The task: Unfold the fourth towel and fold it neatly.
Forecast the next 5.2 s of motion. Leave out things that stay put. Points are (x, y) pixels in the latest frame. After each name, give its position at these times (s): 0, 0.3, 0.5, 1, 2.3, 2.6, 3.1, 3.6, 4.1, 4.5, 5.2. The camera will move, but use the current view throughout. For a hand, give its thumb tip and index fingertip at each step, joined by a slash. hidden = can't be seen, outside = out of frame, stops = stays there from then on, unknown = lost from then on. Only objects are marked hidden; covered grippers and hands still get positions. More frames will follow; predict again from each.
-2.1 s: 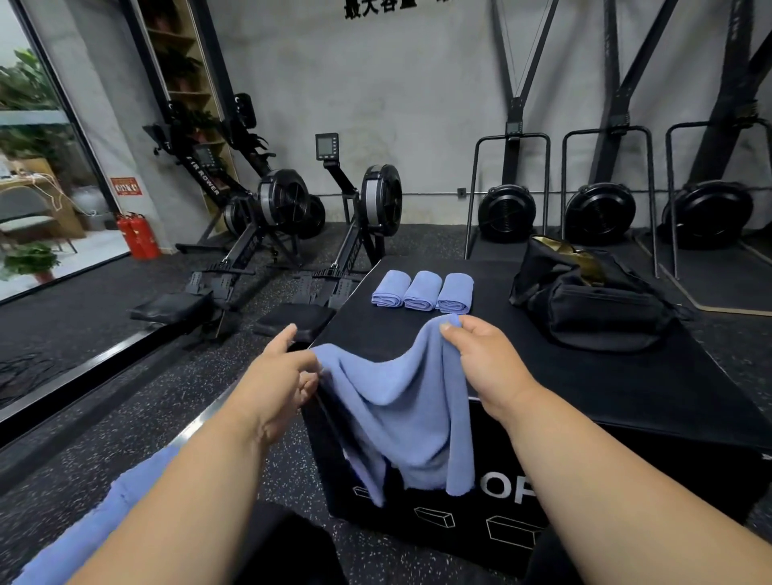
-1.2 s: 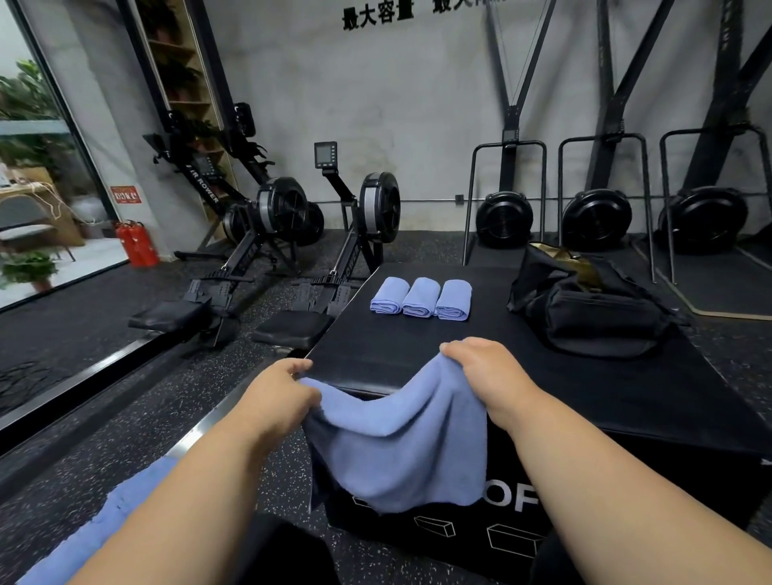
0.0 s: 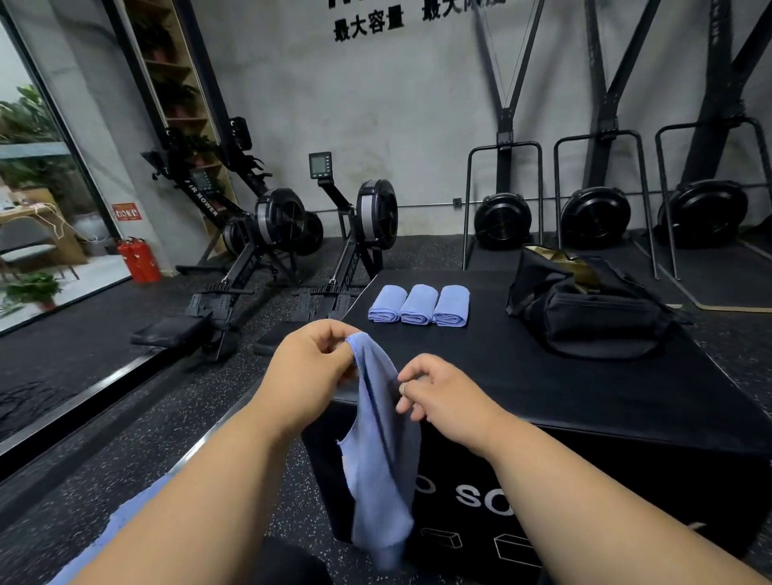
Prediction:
light blue towel: (381, 449) (386, 419) (390, 422) (401, 420) (423, 444) (443, 446) (446, 443) (440, 444) (424, 442) (451, 436) (450, 434)
left hand: (357, 347)/(365, 346) (353, 332)/(357, 322) (322, 335)/(330, 326) (302, 350)/(287, 347) (405, 408)/(404, 373) (408, 377)/(418, 383) (420, 384)/(418, 387) (373, 370)/(388, 384) (363, 395)/(369, 383) (380, 430)/(382, 424) (412, 411)/(407, 429)
right hand: (404, 386)/(401, 382) (412, 389)/(410, 394) (434, 360)/(432, 372) (434, 341)/(440, 356) (416, 332)/(418, 342) (417, 331)/(425, 343) (414, 326)/(419, 335) (417, 324)/(419, 333) (424, 324)/(424, 331) (437, 308)/(438, 319) (442, 311)/(441, 319)

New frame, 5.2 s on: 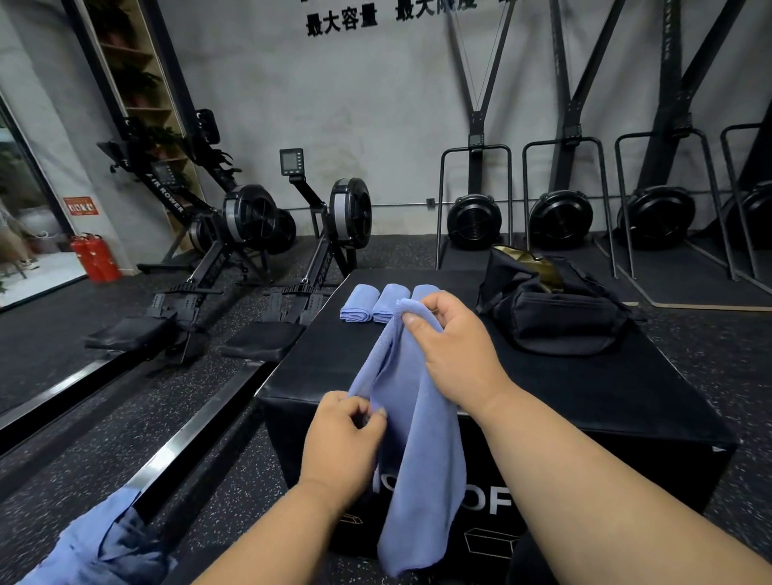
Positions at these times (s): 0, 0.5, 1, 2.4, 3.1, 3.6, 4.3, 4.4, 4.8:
light blue towel: (419, 434) (373, 443) (375, 406) (410, 442) (390, 477) (371, 470) (387, 479) (384, 480) (357, 482)
left hand: (381, 412)/(377, 430) (372, 346)/(373, 355) (345, 336)/(344, 338) (381, 369)/(385, 383) (375, 380)/(381, 386) (363, 374)/(362, 380) (371, 390)/(357, 387) (371, 392)/(358, 388) (362, 393)/(357, 385)
right hand: (410, 311)/(410, 319) (380, 360)/(396, 351) (384, 360)/(396, 371) (395, 329)/(409, 355) (396, 356)/(368, 367) (360, 372)/(361, 371) (362, 369)/(346, 354) (359, 371)/(344, 359) (359, 373)/(360, 373)

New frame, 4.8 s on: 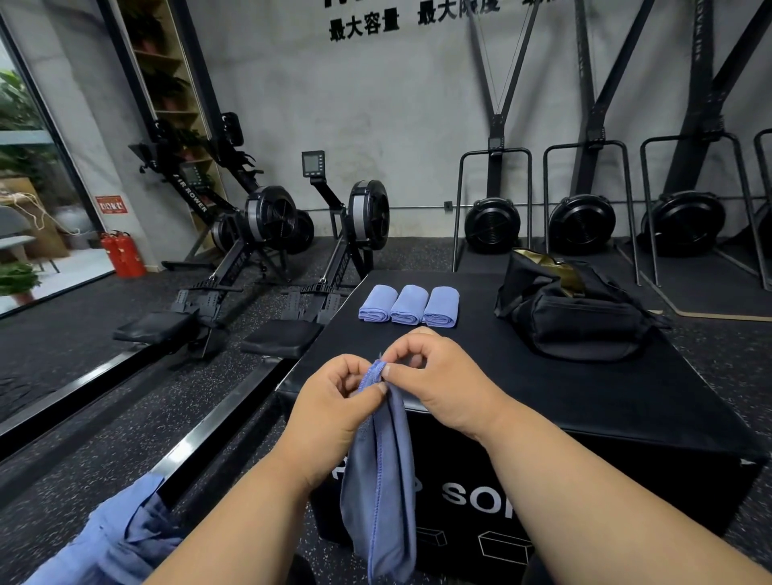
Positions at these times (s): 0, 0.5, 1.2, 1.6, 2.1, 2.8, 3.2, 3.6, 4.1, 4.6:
light blue towel: (380, 473) (399, 461) (400, 462) (412, 457) (416, 441) (398, 433) (413, 441) (401, 424) (389, 437) (382, 437)
left hand: (386, 388)/(381, 379) (349, 384)/(351, 384) (359, 396)/(356, 390) (370, 430)/(385, 426) (359, 434)/(356, 403) (333, 429)/(322, 431) (327, 442)/(321, 435) (315, 438)/(304, 437) (295, 402)/(283, 414) (277, 414)/(270, 398)
right hand: (383, 368)/(384, 368) (396, 360)/(397, 362) (418, 335)/(420, 331) (420, 334)/(414, 330) (440, 322)/(427, 309) (468, 323)/(453, 319) (473, 318)/(458, 313) (468, 318)/(453, 313) (467, 325)/(452, 319) (463, 341)/(450, 335)

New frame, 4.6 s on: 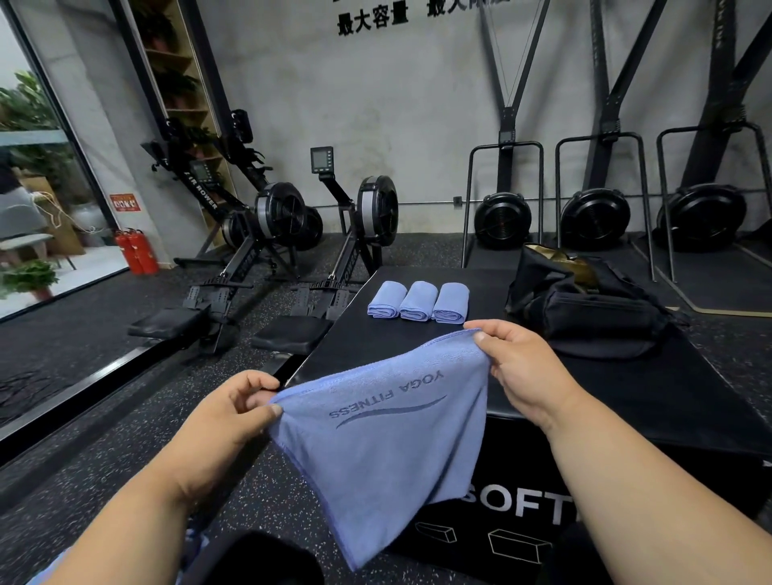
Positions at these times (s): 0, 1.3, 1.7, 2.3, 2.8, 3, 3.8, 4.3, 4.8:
light blue towel: (392, 434) (414, 461) (398, 447) (423, 469) (409, 447) (420, 458) (420, 432) (437, 416) (440, 383)
left hand: (287, 410)/(280, 394) (401, 377)/(375, 350) (379, 368)/(367, 348) (389, 371)/(380, 354) (399, 381)/(383, 347) (393, 377)/(387, 346) (383, 420)/(381, 395) (397, 442)/(404, 443) (412, 455)/(405, 432)
right hand: (474, 337)/(461, 332) (396, 373)/(398, 349) (412, 375)/(393, 347) (400, 373)/(396, 368) (406, 366)/(411, 363) (402, 365)/(415, 366) (421, 336)/(425, 341) (436, 311)/(438, 317) (446, 278)/(447, 284)

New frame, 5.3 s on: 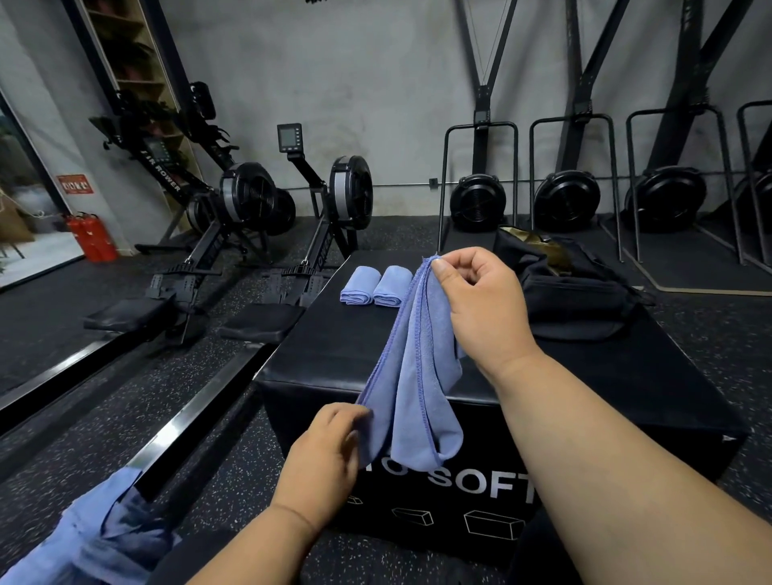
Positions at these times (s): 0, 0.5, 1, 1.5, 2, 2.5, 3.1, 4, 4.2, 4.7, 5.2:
light blue towel: (414, 374) (411, 374) (415, 375) (401, 377) (398, 376) (403, 398) (391, 399) (413, 364) (406, 352) (405, 353) (399, 361)
left hand: (353, 444)/(371, 416) (374, 444)/(367, 414) (375, 447)/(377, 452) (412, 430)/(384, 453) (361, 442)/(364, 447) (284, 439)/(303, 432) (281, 425)/(279, 427) (333, 337)/(330, 339) (346, 311)/(340, 325) (340, 368)/(340, 377) (320, 377)/(322, 390)
right hand: (438, 260)/(438, 267) (438, 263)/(436, 271) (431, 268)/(431, 278) (417, 273)/(415, 281) (433, 270)/(431, 279) (488, 310)/(483, 317) (487, 325)/(481, 336) (507, 314)/(508, 327) (476, 322)/(484, 328) (469, 363)/(486, 370) (481, 379)/(492, 377)

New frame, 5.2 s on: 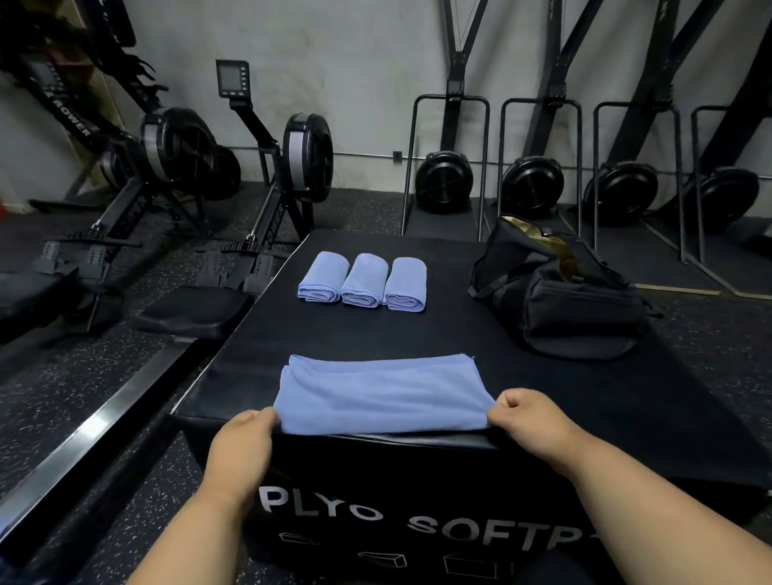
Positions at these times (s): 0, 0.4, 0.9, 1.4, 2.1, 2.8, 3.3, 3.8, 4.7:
light blue towel: (384, 396) (384, 398) (390, 397) (383, 397) (384, 396) (383, 388) (382, 413) (384, 427) (382, 402)
left hand: (272, 419)/(274, 436) (297, 382)/(289, 377) (302, 367)/(302, 353) (288, 356)/(293, 363) (288, 350)/(293, 354) (289, 347)/(282, 365) (278, 401)/(274, 422) (269, 465)/(251, 477) (288, 359)/(287, 371)
right hand: (491, 420)/(508, 420) (472, 384)/(497, 392) (464, 357)/(472, 367) (463, 361)/(465, 358) (473, 355)/(475, 359) (474, 340)/(471, 355) (501, 380)/(501, 399) (516, 447)/(539, 462) (466, 350)/(473, 364)

